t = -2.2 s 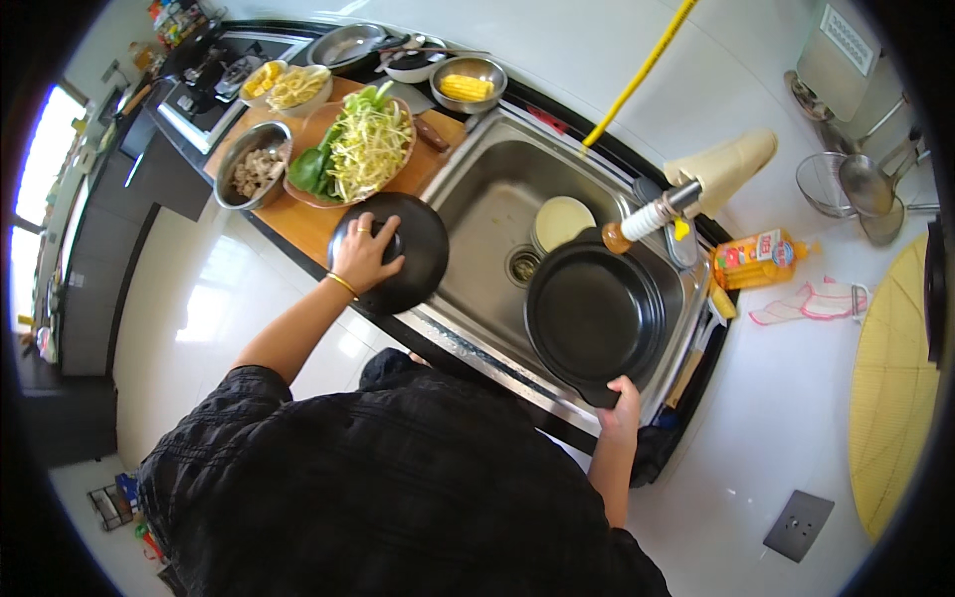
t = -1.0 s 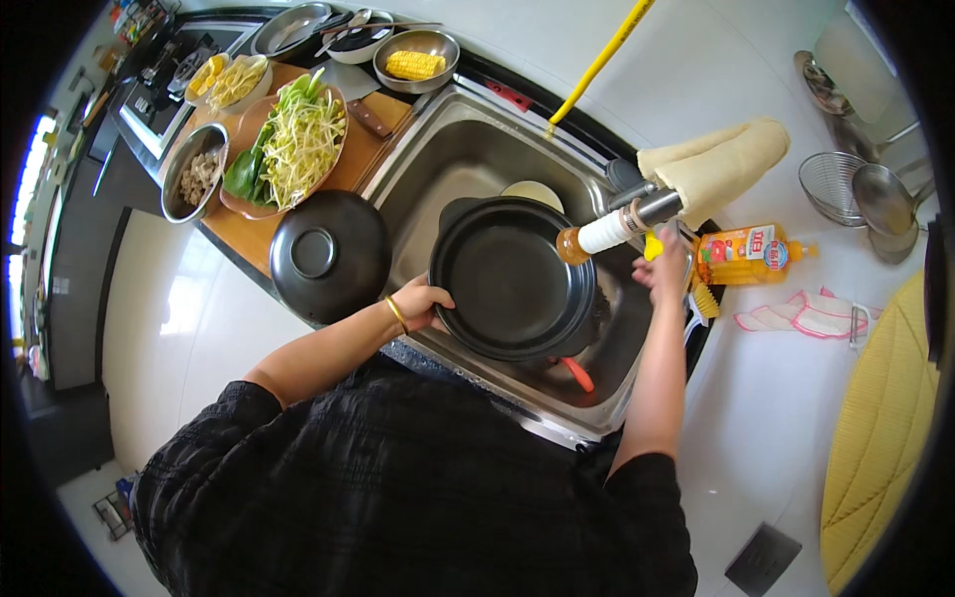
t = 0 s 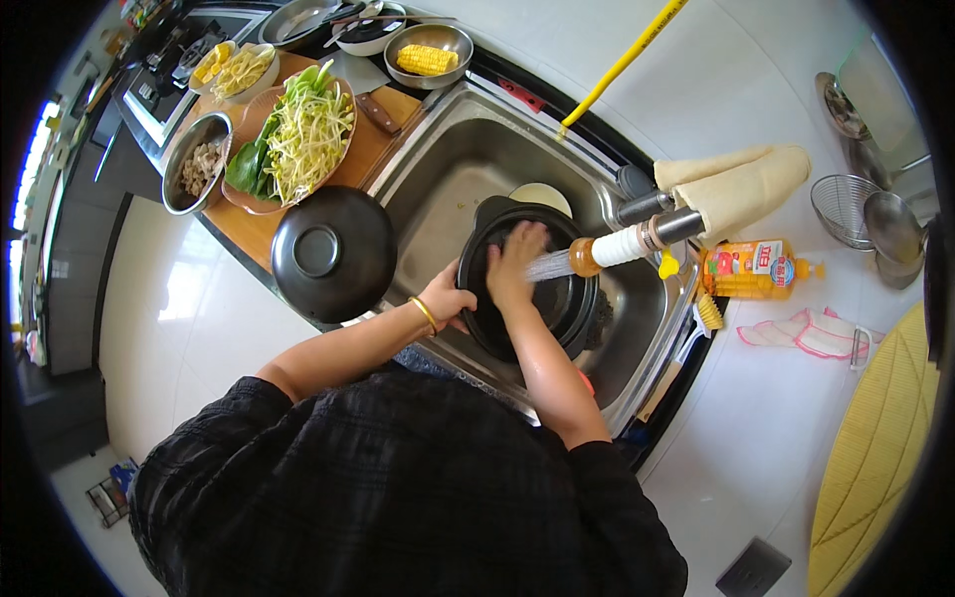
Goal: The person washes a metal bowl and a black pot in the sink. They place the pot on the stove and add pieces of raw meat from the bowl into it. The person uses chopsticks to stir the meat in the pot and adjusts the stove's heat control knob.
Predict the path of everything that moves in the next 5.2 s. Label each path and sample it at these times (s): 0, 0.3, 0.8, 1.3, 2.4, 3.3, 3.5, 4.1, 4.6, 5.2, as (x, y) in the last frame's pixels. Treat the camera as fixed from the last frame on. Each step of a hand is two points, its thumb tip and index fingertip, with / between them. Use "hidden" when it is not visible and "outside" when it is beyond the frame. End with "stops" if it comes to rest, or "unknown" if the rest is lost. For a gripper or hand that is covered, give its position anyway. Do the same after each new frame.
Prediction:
black clay pot: (527, 281) (516, 281) (514, 285) (534, 282) (552, 314) (496, 282) (495, 271) (458, 260) (471, 266) (525, 290)
left hand: (476, 300)/(478, 260) (463, 302)/(466, 266) (459, 295)/(465, 266) (468, 297)/(482, 268) (519, 253)/(494, 263) (439, 269)/(440, 257) (434, 266)/(440, 249) (453, 231)/(416, 234) (451, 240)/(426, 250) (466, 312)/(474, 287)
right hand: (495, 245)/(527, 222) (520, 282)/(542, 249) (516, 252)/(540, 220) (472, 295)/(470, 254) (608, 346)/(615, 313) (550, 307)/(551, 293) (550, 279)/(554, 271) (460, 301)/(464, 279) (491, 309)/(491, 289) (579, 318)/(592, 311)

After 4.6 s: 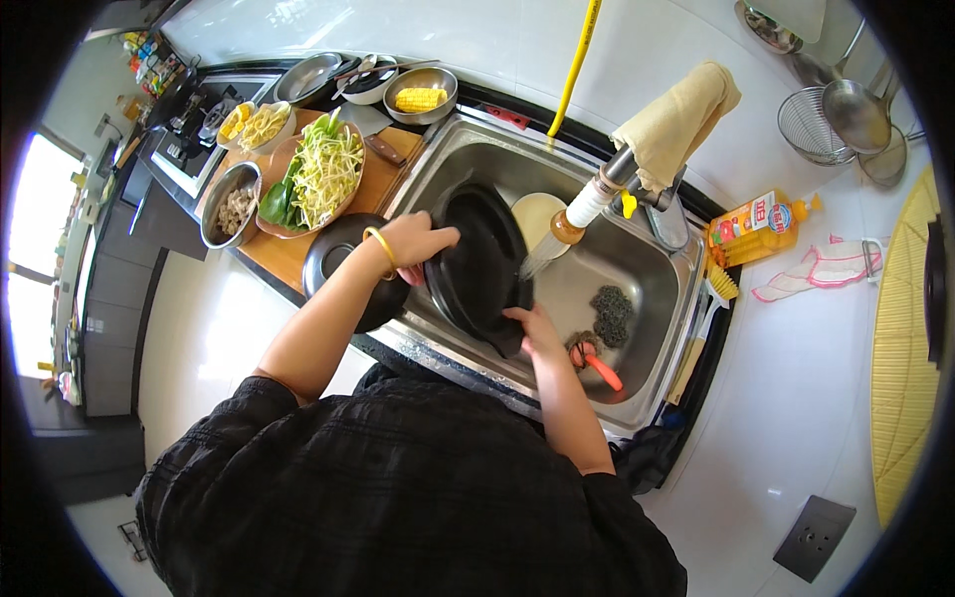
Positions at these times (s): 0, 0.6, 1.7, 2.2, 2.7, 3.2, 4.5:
black clay pot: (477, 267) (535, 288) (520, 282) stops
chrome faucet handle: (668, 225) (668, 225) (678, 235) (675, 213) (676, 213) (691, 219) (675, 212)
left hand: (451, 237)/(433, 252) (481, 313)/(488, 292) (474, 314)/(473, 291) stops
right hand: (505, 309)/(504, 292) (591, 308)/(604, 301) (672, 207)/(679, 201) (688, 200)/(702, 200) (687, 196)/(706, 202) (703, 213)/(711, 211) (686, 189)/(702, 196)

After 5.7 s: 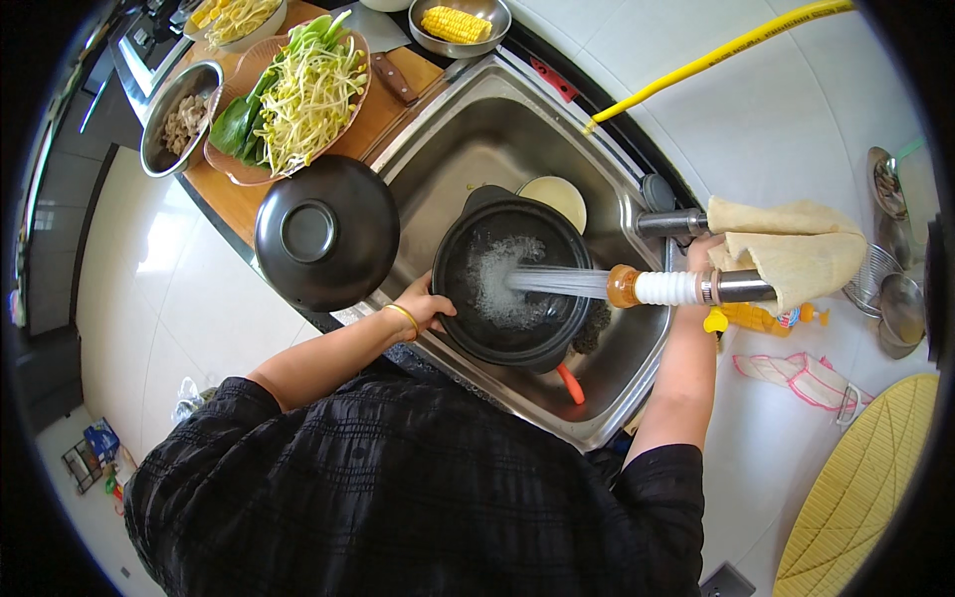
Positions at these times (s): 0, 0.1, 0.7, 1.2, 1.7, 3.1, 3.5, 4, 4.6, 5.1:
black clay pot: (512, 279) (512, 279) (510, 278) (511, 283) (503, 308) (121, 107) (143, 34) outside outside outside
chrome faucet handle: (689, 251) (690, 250) (690, 249) (689, 262) (688, 280) hidden hidden hidden hidden hidden
left hand: (452, 309)/(456, 279) (454, 308)/(457, 278) (454, 308)/(456, 277) (453, 308)/(455, 279) (433, 345)/(439, 307) (64, 180)/(74, 181) (88, 84)/(92, 82) unknown
right hand: (709, 222)/(717, 230) (708, 222)/(717, 230) (706, 219)/(715, 226) (570, 324)/(576, 310) (544, 376)/(556, 351) (113, 130)/(121, 114) (141, 34)/(149, 25) outside outside outside

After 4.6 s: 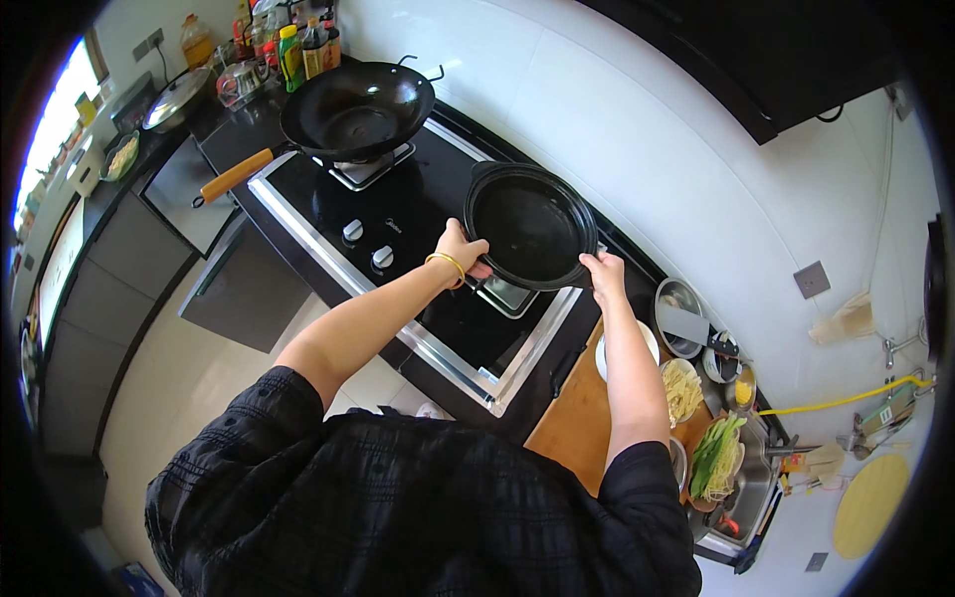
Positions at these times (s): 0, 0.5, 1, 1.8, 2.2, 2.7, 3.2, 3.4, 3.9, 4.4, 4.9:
left hand: (486, 243)/(467, 233) (483, 253)/(463, 245) (471, 219)/(449, 225) (469, 210)/(470, 177) (470, 209)/(468, 189) (471, 210)/(471, 186) (440, 218)/(447, 190) (394, 260)/(414, 250) (427, 229)/(432, 219) (482, 187)/(482, 186) (479, 189)/(479, 185)
right hand: (582, 255)/(580, 257) (573, 255)/(571, 257) (584, 266)/(581, 270) (590, 269)/(588, 265) (590, 270)/(590, 267) (591, 273)/(592, 269) (593, 284)/(590, 283) (591, 282)/(588, 281) (599, 293)/(594, 296) (594, 272)/(589, 277) (595, 271)/(591, 275)

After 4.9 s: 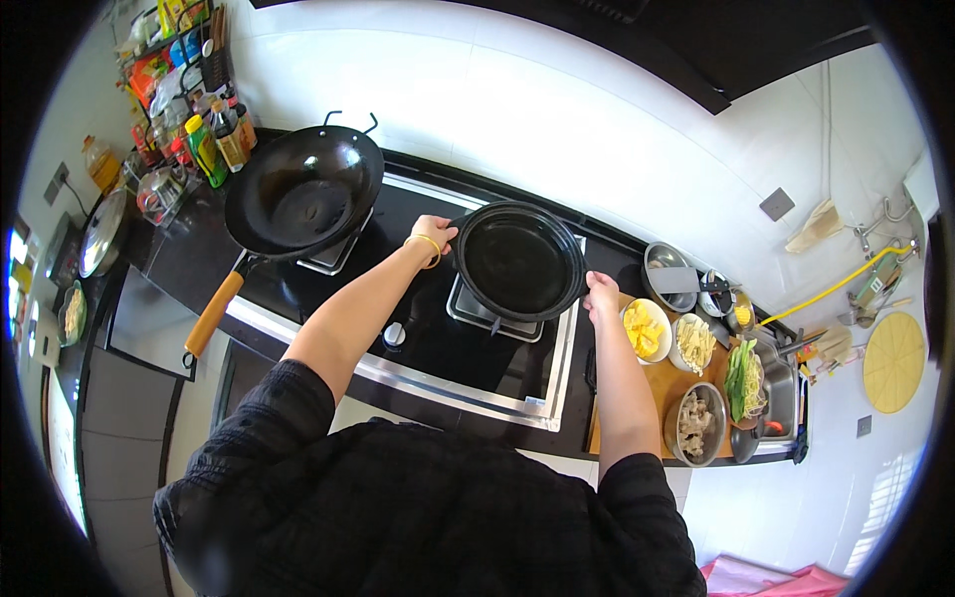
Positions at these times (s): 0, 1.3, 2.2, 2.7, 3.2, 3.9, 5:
left hand: (456, 231)/(452, 225) (455, 229)/(449, 221) (452, 235)/(449, 225) (451, 237)/(445, 228) (393, 337)/(403, 328) (398, 328)/(391, 318) (396, 320)/(381, 316)
right hand: (589, 270)/(586, 273) (589, 272)/(587, 275) (585, 276)/(587, 273) (588, 276)/(584, 281) (577, 343)/(571, 342) (547, 401)/(543, 399) (595, 443)/(588, 441)

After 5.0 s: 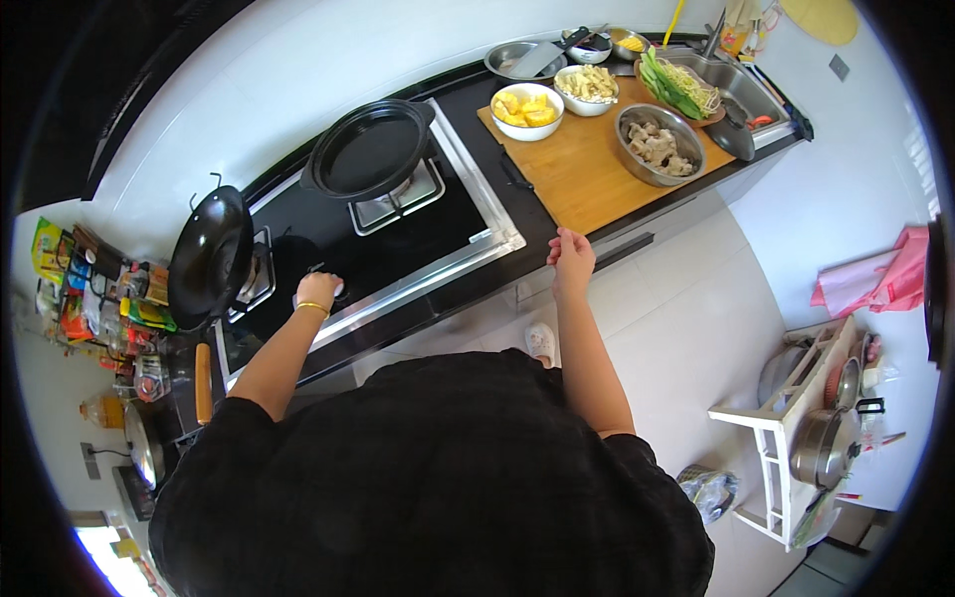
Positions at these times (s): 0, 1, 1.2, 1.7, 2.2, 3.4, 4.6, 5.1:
metal bowl for meat: (658, 145) (612, 152) (558, 150) (416, 143) (347, 125) (340, 119) (335, 114) (326, 113)
pile of meat pieces: (658, 149) (606, 152) (550, 158) (400, 158) (353, 155) (361, 165) (380, 173) (373, 169)
left hand: (339, 281)/(329, 289) (596, 177)/(570, 181) (560, 190)/(547, 175) (386, 187)/(385, 174) (314, 153)/(319, 155) (310, 152)/(293, 146) (308, 160)/(281, 139) (303, 161)/(273, 144)
right hand: (567, 229)/(560, 233) (659, 180)/(651, 168) (613, 163)/(603, 156) (423, 161)/(365, 103) (374, 160)/(316, 147) (357, 149)/(339, 149) (362, 155)/(339, 144) (365, 153)/(341, 139)

